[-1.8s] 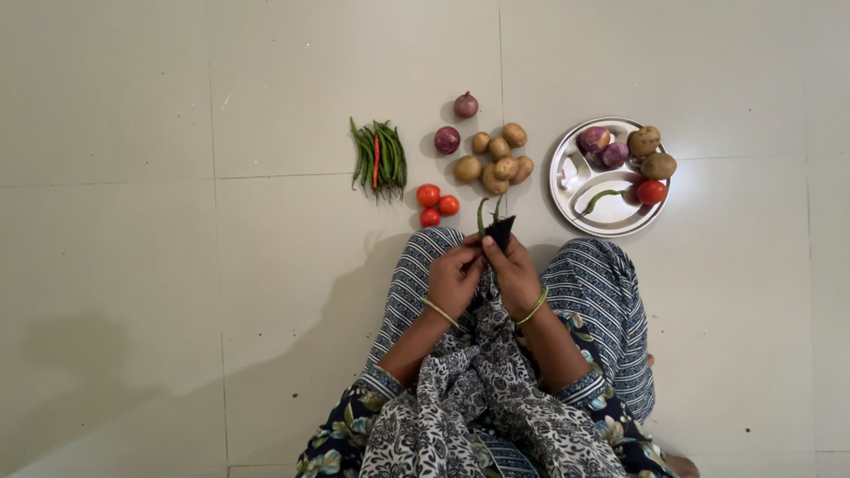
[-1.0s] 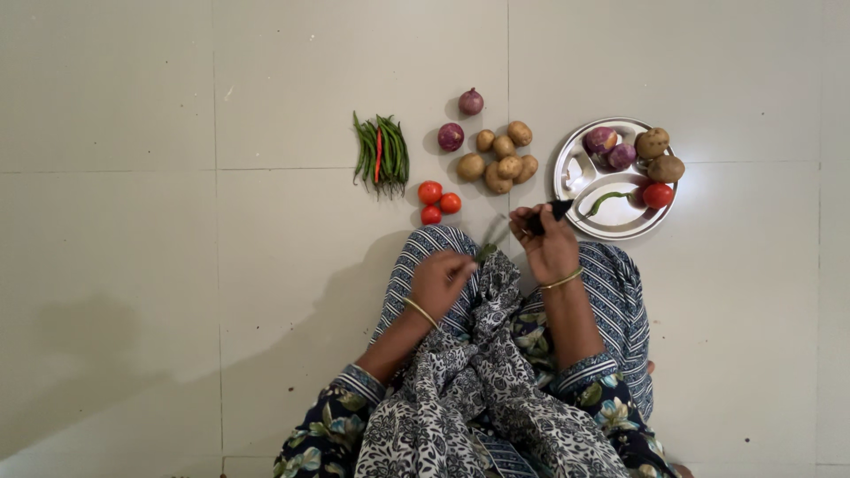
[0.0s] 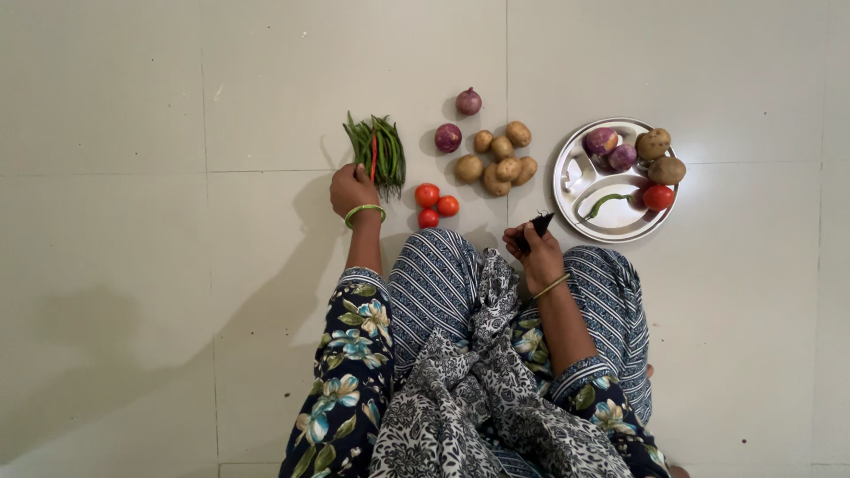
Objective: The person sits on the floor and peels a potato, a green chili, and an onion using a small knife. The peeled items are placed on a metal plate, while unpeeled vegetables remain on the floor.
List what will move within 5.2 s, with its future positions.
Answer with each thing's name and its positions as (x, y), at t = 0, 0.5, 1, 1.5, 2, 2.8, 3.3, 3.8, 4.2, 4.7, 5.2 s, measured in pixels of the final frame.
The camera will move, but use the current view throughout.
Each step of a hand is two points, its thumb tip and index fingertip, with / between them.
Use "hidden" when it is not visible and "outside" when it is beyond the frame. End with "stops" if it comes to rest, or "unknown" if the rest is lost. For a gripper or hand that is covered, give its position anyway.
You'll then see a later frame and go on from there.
small purple onion: (622, 157) (622, 157) (622, 157) (622, 157) (622, 157) (628, 148) (604, 167) (581, 185) (524, 251) (506, 276) (510, 278)
small black cloth: (534, 230) (533, 230) (531, 229) (532, 227) (530, 228) (620, 160) (614, 148) (600, 186) (548, 258) (534, 282) (539, 276)
left hand: (360, 166)/(359, 170) (373, 174)/(367, 171) (436, 223)/(463, 196) (430, 220)/(451, 207) (436, 218)/(458, 195) (381, 309)/(325, 289) (385, 307)/(330, 283) (367, 289)/(328, 273) (489, 275)/(477, 245) (511, 298)/(506, 261) (509, 304)/(510, 262)
right hand: (529, 221)/(518, 227) (527, 221)/(516, 228) (525, 221)/(515, 228) (525, 220)/(516, 226) (524, 221)/(517, 227) (606, 152)/(630, 129) (606, 156)/(628, 130) (583, 181)/(590, 171) (535, 254)/(536, 237) (522, 280)/(511, 260) (536, 268)/(523, 257)

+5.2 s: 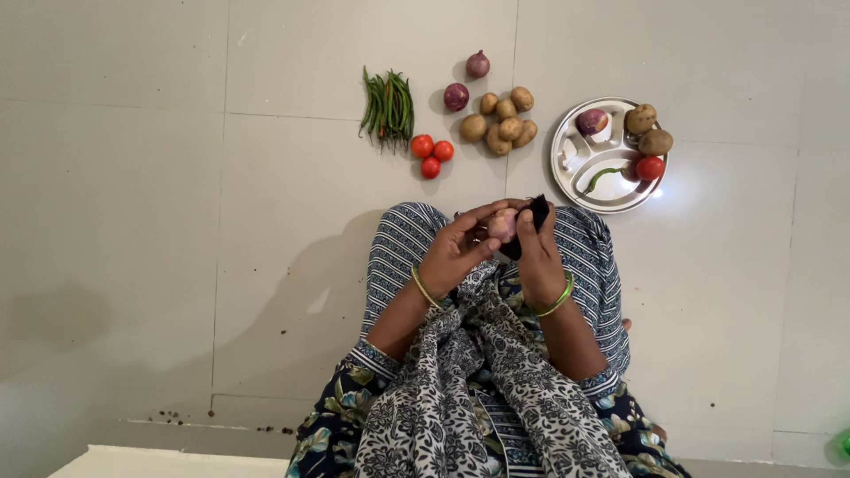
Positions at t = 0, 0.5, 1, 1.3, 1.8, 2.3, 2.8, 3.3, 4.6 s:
small purple onion: (502, 226) (506, 232) (485, 214) (482, 216) (490, 217) (488, 219) stops
small black cloth: (530, 220) (522, 206) (502, 207) (494, 208) (506, 216) (512, 224) stops
left hand: (498, 245)/(503, 205) (496, 249)/(504, 213) (476, 223)/(481, 198) (482, 226)/(482, 201) (479, 226)/(483, 203) (482, 231)/(482, 204) (477, 232)/(483, 209) (481, 235)/(484, 207) (472, 232)/(480, 212)
right hand: (528, 212)/(517, 202) (527, 197)/(519, 197) (504, 223)/(501, 199) (504, 226)/(498, 212) (512, 221)/(507, 206) (490, 243)/(504, 205) (489, 247)/(500, 208) stops

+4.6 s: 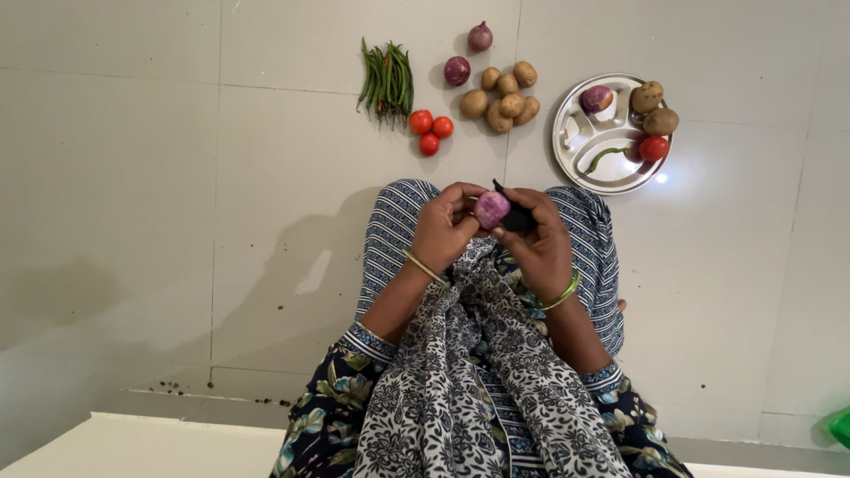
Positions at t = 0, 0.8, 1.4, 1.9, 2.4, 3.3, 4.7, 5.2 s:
left hand: (477, 216)/(487, 195) (483, 222)/(491, 193) (490, 228)/(489, 204) (478, 219)/(486, 204) (469, 218)/(480, 206) (401, 202)/(370, 167) (492, 235)/(489, 198) (489, 226)/(484, 190)
right hand: (495, 233)/(505, 194) (499, 236)/(509, 196) (500, 239)/(503, 203) (500, 241)/(503, 201) (511, 235)/(515, 197) (516, 228)/(514, 192) (522, 214)/(510, 195) (513, 223)/(510, 206)

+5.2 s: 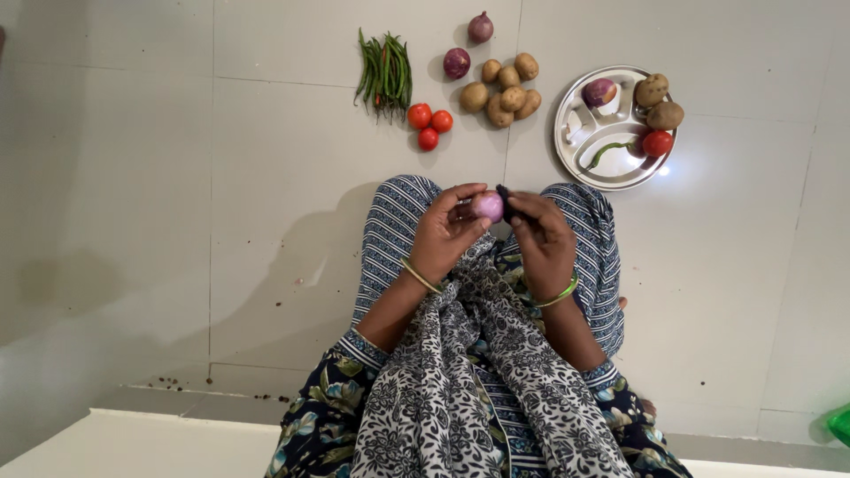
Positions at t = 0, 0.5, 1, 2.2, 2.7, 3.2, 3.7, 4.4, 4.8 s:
small purple onion: (487, 206) (497, 221) (494, 220) (499, 226) (481, 210) (484, 212) stops
small black cloth: (507, 204) (514, 209) (521, 213) (546, 207) (692, 236) (625, 212) (514, 226) (522, 219) (517, 226)
left hand: (490, 223)/(484, 187) (498, 241)/(492, 191) (494, 239)/(489, 188) (493, 244)/(494, 193) (468, 221)/(474, 184) (483, 228)/(487, 193) (493, 231)/(495, 194) (488, 224)/(484, 188) (495, 231)/(491, 197)
right hand: (514, 220)/(511, 202) (523, 211)/(510, 198) (513, 228)/(513, 213) (543, 210)/(547, 207) (683, 236)/(684, 236) (614, 209)/(623, 198) (500, 219)/(497, 206) (512, 212)/(511, 202) (497, 218)/(497, 209)

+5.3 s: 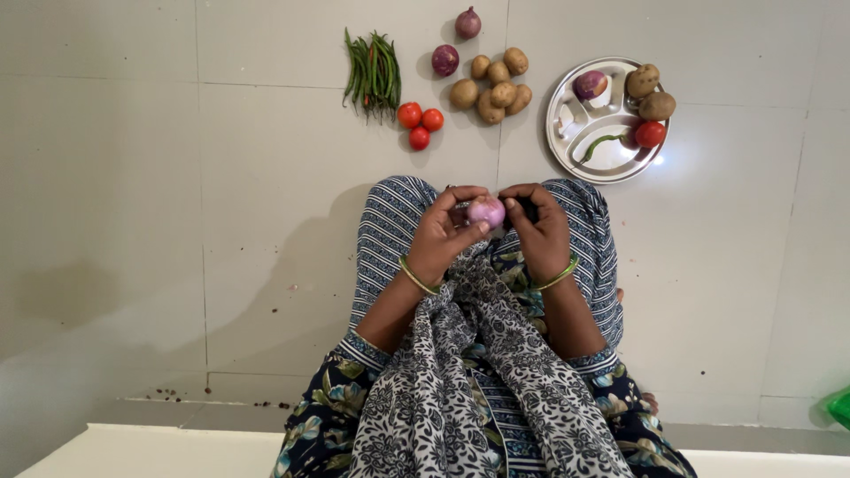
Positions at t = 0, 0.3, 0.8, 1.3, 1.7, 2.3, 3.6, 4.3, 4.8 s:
small purple onion: (486, 212) (487, 210) (470, 198) (492, 209) (485, 202) (495, 217) (498, 219) (493, 217) (492, 210)
small black cloth: (523, 208) (517, 199) (480, 196) (506, 199) (516, 205) (514, 200) (516, 198) (525, 207) (513, 212)
left hand: (487, 228)/(483, 194) (488, 226)/(484, 191) (474, 208)/(468, 180) (491, 223)/(488, 190) (487, 213)/(480, 183) (495, 234)/(493, 199) (496, 238)/(495, 201) (494, 235)/(495, 198) (492, 227)/(489, 191)
right hand: (507, 202)/(505, 195) (508, 198)/(507, 186) (483, 225)/(479, 191) (515, 198)/(497, 185) (507, 204)/(507, 191) (512, 196)/(505, 194) (516, 194)/(514, 188) (510, 206)/(510, 194) (515, 211)/(512, 198)

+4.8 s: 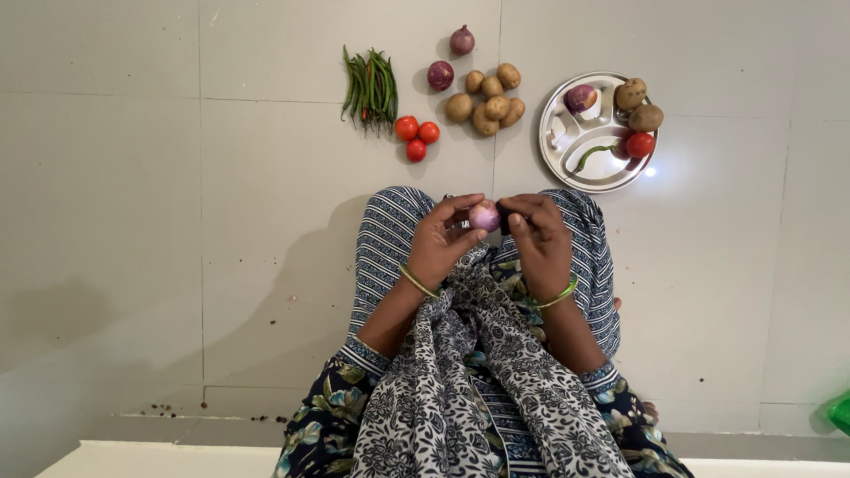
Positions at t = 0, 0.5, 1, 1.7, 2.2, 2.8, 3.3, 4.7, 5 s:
small purple onion: (485, 216) (491, 231) (483, 223) (482, 219) (491, 230) (485, 219) (496, 222) (504, 226) (503, 225)
small black cloth: (506, 218) (518, 219) (519, 230) (518, 226) (521, 218) (509, 217) (512, 210) stops
left hand: (485, 234)/(481, 198) (490, 250)/(493, 211) (486, 240)/(484, 205) (484, 237)/(480, 201) (490, 248)/(491, 211) (489, 233)/(478, 201) (482, 233)/(477, 211) (497, 241)/(490, 219) (499, 240)/(491, 219)
right hand: (508, 217)/(504, 204) (503, 217)/(501, 207) (497, 225)/(496, 212) (503, 224)/(501, 214) (506, 214)/(505, 207) (493, 234)/(499, 201) (512, 223)/(505, 199) (519, 223)/(509, 202) (520, 221)/(507, 200)

